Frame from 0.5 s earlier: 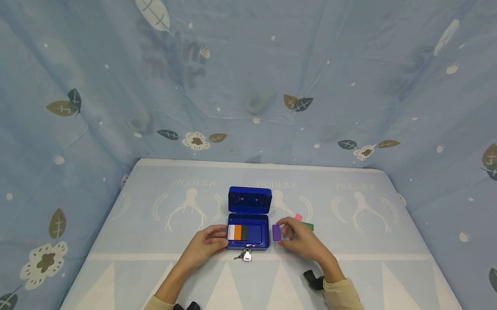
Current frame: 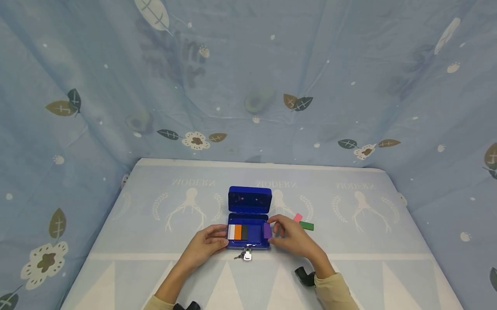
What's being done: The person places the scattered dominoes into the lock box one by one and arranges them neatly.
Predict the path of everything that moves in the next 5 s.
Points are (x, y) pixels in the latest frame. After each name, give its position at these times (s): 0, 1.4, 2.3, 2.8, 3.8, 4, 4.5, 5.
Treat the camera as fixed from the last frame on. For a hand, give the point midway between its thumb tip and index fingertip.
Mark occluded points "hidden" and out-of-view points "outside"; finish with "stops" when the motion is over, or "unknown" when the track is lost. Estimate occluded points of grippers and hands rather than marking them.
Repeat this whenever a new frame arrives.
purple domino: (267, 231) (251, 232) stops
right hand: (266, 233) (250, 234) (269, 228) (286, 223) (297, 220) stops

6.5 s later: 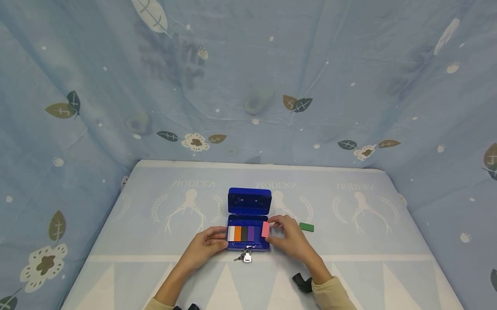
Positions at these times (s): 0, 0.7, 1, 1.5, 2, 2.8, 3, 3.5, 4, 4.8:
right hand: (265, 231) (257, 234) (256, 235) (257, 233) (269, 230) (294, 227) (299, 225) (307, 225) (306, 228) (299, 225)

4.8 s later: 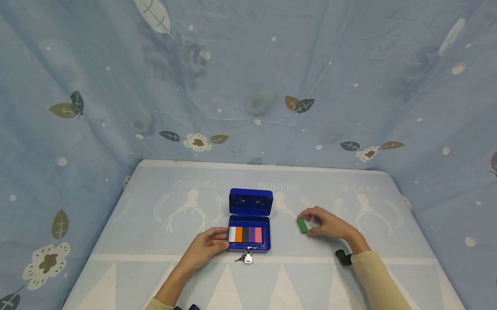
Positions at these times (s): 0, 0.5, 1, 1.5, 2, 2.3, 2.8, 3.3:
green domino: (302, 226) (295, 226) (287, 226) (277, 231) (265, 233) stops
right hand: (301, 226) (294, 227) (285, 228) (275, 233) (263, 235) stops

